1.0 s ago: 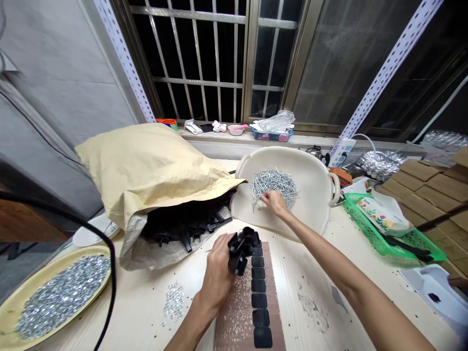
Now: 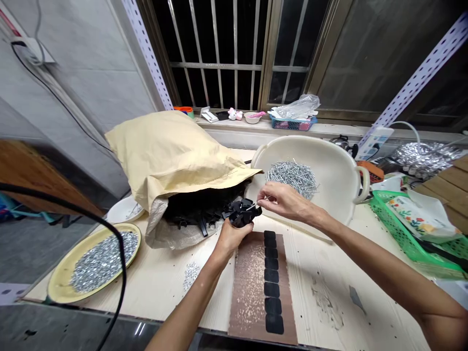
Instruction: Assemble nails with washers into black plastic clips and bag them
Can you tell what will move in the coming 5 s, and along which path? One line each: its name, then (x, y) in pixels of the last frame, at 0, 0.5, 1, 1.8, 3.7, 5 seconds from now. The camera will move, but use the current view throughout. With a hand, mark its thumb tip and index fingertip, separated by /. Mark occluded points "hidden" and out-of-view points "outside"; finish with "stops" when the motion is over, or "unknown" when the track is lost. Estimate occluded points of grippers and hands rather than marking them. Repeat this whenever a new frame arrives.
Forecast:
bunch of black plastic clips: (242, 212) (242, 210) (232, 208) (241, 206) (290, 203) (276, 200)
single black plastic clip: hidden hidden hidden hidden (241, 202) (263, 202)
left hand: (253, 224)/(250, 223) (251, 220)/(249, 216) (243, 218)/(241, 218) (245, 220)/(246, 215) (254, 195)/(255, 208) (282, 204)/(280, 202)
right hand: (261, 202)/(262, 205) (267, 185)/(266, 182) (274, 194)/(274, 196) (251, 204)/(242, 197) (274, 211)/(277, 207) (265, 206)/(266, 197)

